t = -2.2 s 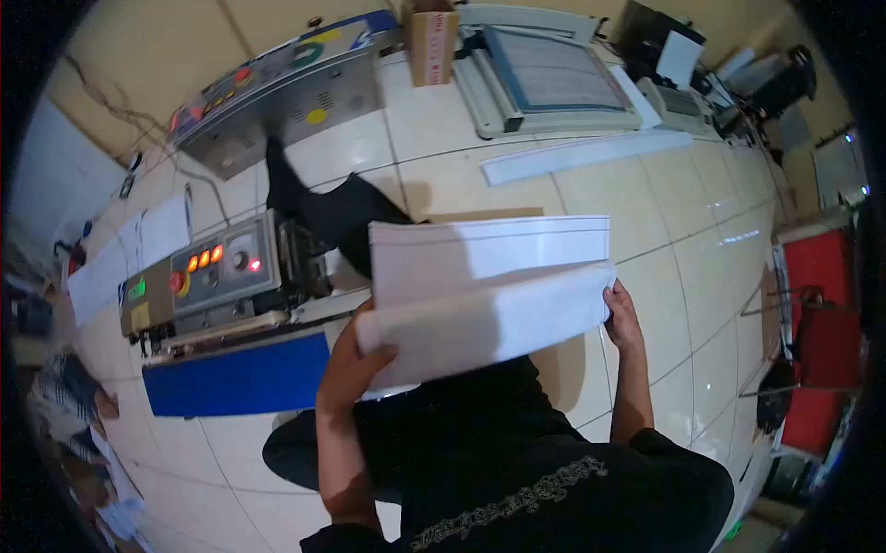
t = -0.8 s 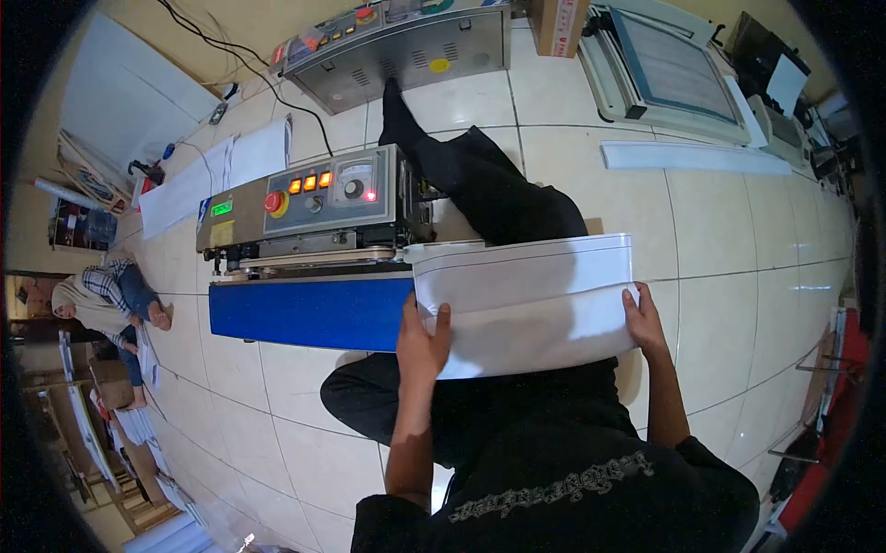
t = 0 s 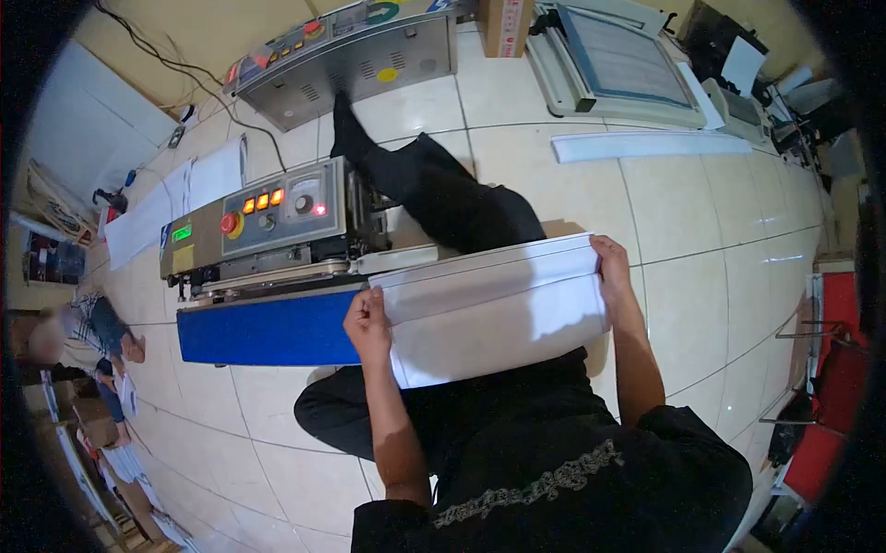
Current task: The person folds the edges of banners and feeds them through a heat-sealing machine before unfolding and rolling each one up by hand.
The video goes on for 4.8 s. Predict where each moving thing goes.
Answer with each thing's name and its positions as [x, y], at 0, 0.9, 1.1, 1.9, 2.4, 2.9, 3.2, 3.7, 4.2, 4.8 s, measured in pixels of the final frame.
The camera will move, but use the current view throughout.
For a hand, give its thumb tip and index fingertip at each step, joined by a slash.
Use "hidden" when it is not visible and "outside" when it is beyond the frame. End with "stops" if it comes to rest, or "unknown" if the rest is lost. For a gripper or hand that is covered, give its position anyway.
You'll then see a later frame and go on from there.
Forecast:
white Sabana fried chicken banner: [494, 311] [491, 314] [501, 314] [482, 324] [494, 314] [507, 308] [509, 305] [502, 300] [491, 296] [455, 296]
left hand: [376, 290]/[381, 297] [379, 305]/[377, 292] [379, 305]/[378, 295] [391, 287]/[391, 278] [383, 277]/[386, 275] [385, 271]/[386, 270] [384, 271]/[387, 271] [384, 268]/[384, 265] [376, 278]/[364, 283] [344, 277]/[328, 293]
right hand: [594, 240]/[588, 237] [601, 249]/[598, 241] [603, 248]/[601, 243] [394, 290]/[394, 275] [523, 263]/[521, 258] [594, 251]/[592, 248] [596, 250]/[596, 241] [598, 247]/[593, 246] [602, 233]/[598, 232] [571, 231]/[567, 232]

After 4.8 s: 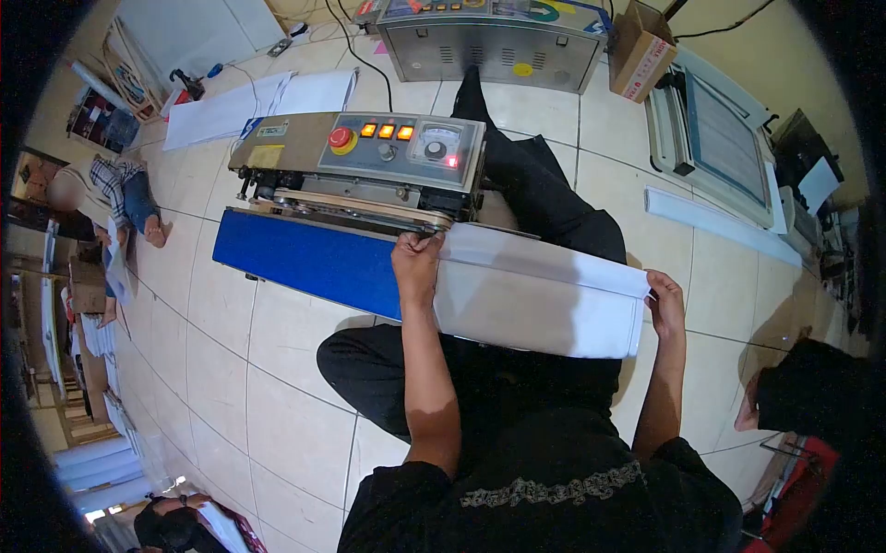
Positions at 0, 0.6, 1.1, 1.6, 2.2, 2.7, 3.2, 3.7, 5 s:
white Sabana fried chicken banner: [539, 292] [521, 291] [499, 287] [483, 286] [464, 286] [441, 283] [424, 277] [398, 275] [374, 263]
left hand: [441, 235]/[420, 245] [416, 233]/[395, 240] [449, 261]/[440, 254] [594, 324]/[586, 298] [429, 258]/[386, 245] [416, 257]/[354, 235] [347, 235]/[323, 228] [310, 218]/[316, 226] [284, 211]/[292, 227]
right hand: [650, 273]/[645, 273] [630, 261]/[628, 267] [613, 261]/[610, 264] [599, 256]/[597, 263] [580, 251]/[579, 257] [563, 248]/[563, 253] [546, 245]/[547, 251] [531, 240]/[543, 249] [489, 233]/[517, 245]

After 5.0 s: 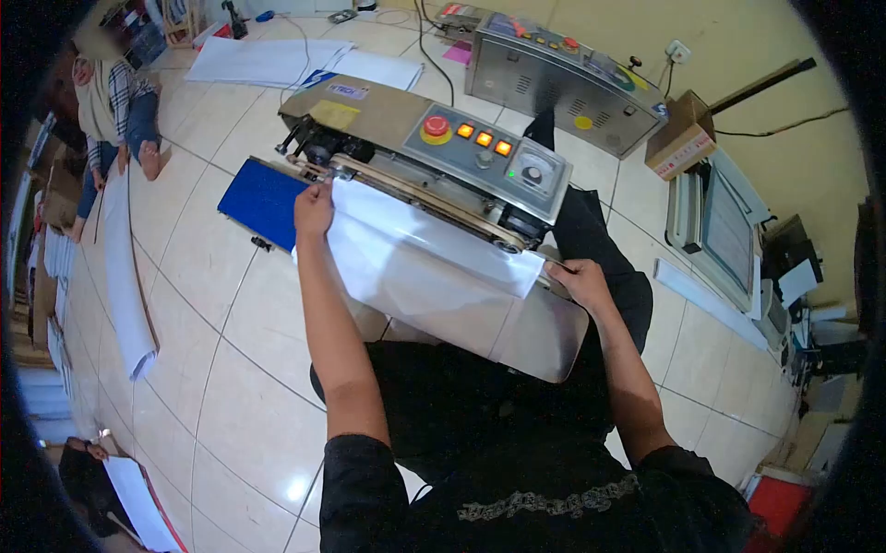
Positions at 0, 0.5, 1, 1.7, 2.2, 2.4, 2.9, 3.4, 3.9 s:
white Sabana fried chicken banner: [422, 265] [405, 261] [396, 253] [376, 243] [366, 239] [360, 237] [350, 236] [330, 225] [320, 222]
left hand: [328, 181]/[331, 201] [315, 176]/[319, 190] [303, 169]/[307, 188] [286, 161]/[290, 179] [276, 157]/[278, 177] [273, 158]/[276, 174] [268, 151]/[271, 157] [262, 146]/[267, 150] [253, 144]/[249, 147]

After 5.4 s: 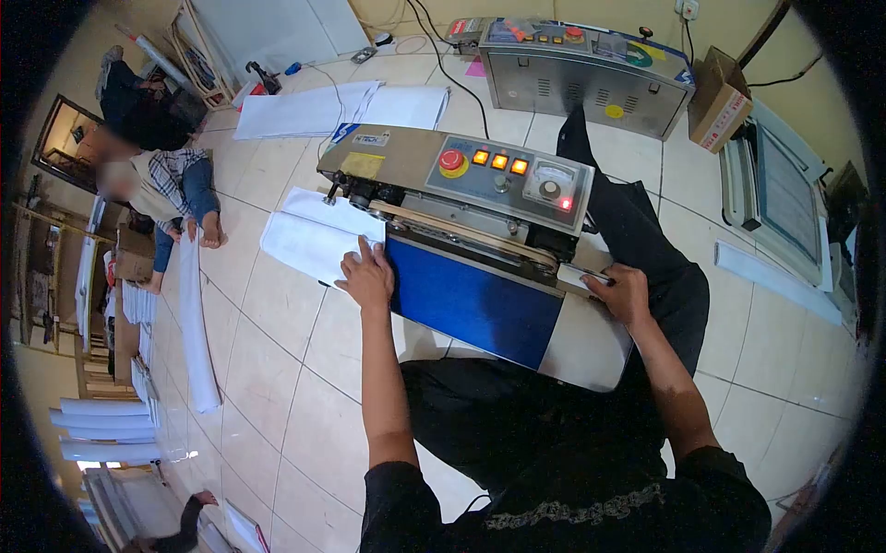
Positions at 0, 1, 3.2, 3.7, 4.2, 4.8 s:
white Sabana fried chicken banner: [321, 239] [305, 236] hidden [719, 452] [708, 436] [722, 435]
left hand: [382, 250]/[360, 240] [358, 239]/[334, 233] unknown

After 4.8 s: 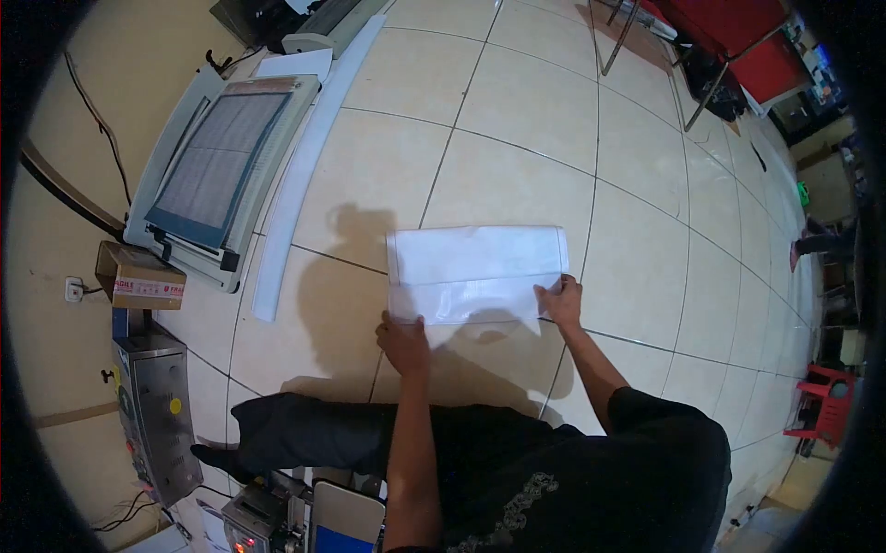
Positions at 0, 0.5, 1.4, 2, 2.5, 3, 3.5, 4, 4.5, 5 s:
white Sabana fried chicken banner: [476, 275] [473, 226] [475, 233] [469, 242] [469, 252] [449, 251] [443, 239] [440, 224] [430, 222] [439, 225]
left hand: [422, 324]/[388, 315] [381, 197]/[391, 211] [415, 398]/[411, 382] [415, 405]/[413, 395] [407, 381]/[403, 385] [380, 368]/[373, 367] [328, 349]/[328, 348] [327, 349]/[328, 346] [324, 351]/[324, 349] [322, 355]/[322, 351]
right hand: [541, 290]/[559, 283] [576, 210]/[559, 210] [561, 361]/[572, 349] [481, 403]/[456, 381] [557, 391]/[557, 393] [486, 401]/[474, 377] [468, 384]/[445, 349] [473, 368]/[444, 334] [466, 365]/[431, 330] [466, 347]/[442, 312]

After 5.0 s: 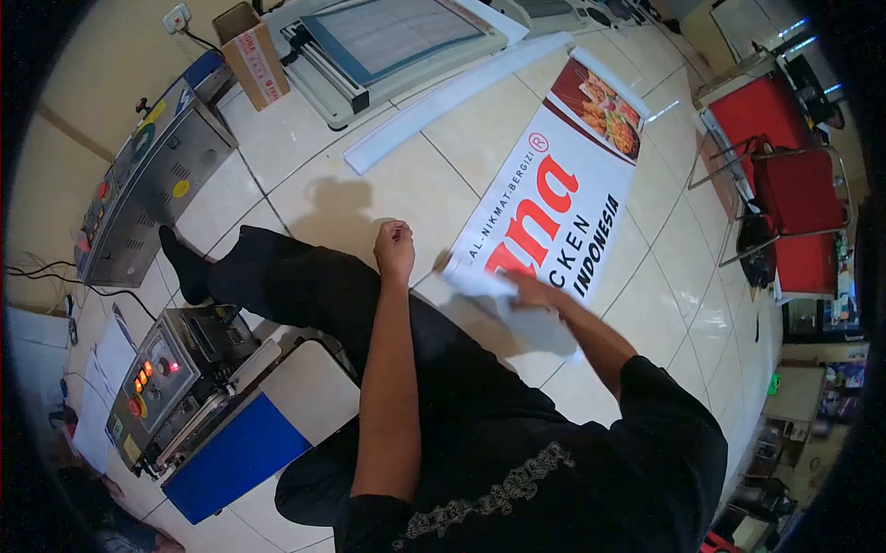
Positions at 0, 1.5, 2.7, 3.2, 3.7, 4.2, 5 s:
white Sabana fried chicken banner: [554, 196] [551, 185] [543, 206] [521, 233] [517, 225] [497, 252] [504, 274]
left hand: [402, 225]/[401, 224] [399, 227]/[399, 227] [398, 226]/[399, 224] [415, 228]/[407, 223] [441, 235]/[431, 224] [428, 233]/[416, 244] [438, 253]/[420, 255]
right hand: [512, 301]/[506, 263] [545, 242]/[545, 204] [564, 232]/[572, 212] [527, 309]/[537, 279] [573, 301]/[567, 302] [561, 320]/[572, 300] [513, 330]/[517, 296]

